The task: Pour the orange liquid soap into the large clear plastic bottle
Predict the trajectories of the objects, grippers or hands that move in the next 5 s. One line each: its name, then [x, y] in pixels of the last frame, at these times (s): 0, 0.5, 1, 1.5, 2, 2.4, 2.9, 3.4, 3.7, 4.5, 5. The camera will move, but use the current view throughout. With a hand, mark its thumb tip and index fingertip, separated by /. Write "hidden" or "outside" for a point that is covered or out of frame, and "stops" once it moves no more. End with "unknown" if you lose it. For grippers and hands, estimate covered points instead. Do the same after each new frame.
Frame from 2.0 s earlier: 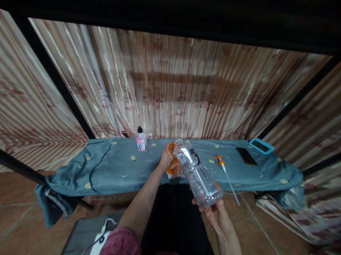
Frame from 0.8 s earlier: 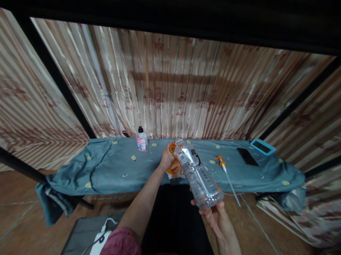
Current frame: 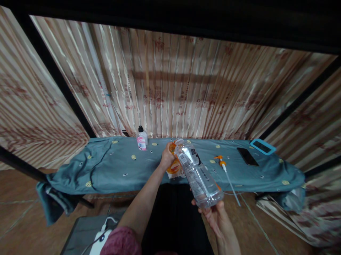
right hand: [218, 201]/[208, 189] [218, 202]/[207, 190] [217, 201]/[206, 190] [217, 201]/[206, 190] [217, 199]/[206, 186] [217, 199]/[205, 187] [217, 199]/[207, 182] [217, 200]/[206, 187] [217, 201]/[205, 188] [218, 201]/[207, 188] [217, 201]/[206, 191]

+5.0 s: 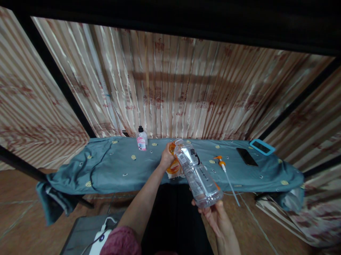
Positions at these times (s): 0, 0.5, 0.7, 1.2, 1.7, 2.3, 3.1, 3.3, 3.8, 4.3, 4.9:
right hand: [216, 200]/[206, 191] [216, 200]/[206, 187] [215, 200]/[205, 188] [216, 200]/[205, 186] [215, 200]/[205, 187] [217, 199]/[206, 184] [217, 199]/[207, 184] [217, 200]/[207, 187] [217, 200]/[206, 188] [216, 200]/[206, 191] [216, 200]/[205, 187]

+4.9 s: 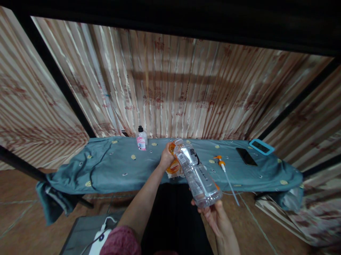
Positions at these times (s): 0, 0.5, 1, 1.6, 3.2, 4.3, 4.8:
right hand: [215, 200]/[205, 187] [214, 200]/[204, 189] [215, 200]/[205, 188] [215, 200]/[205, 189] [215, 200]/[205, 197] [215, 201]/[206, 191] [214, 201]/[205, 192]

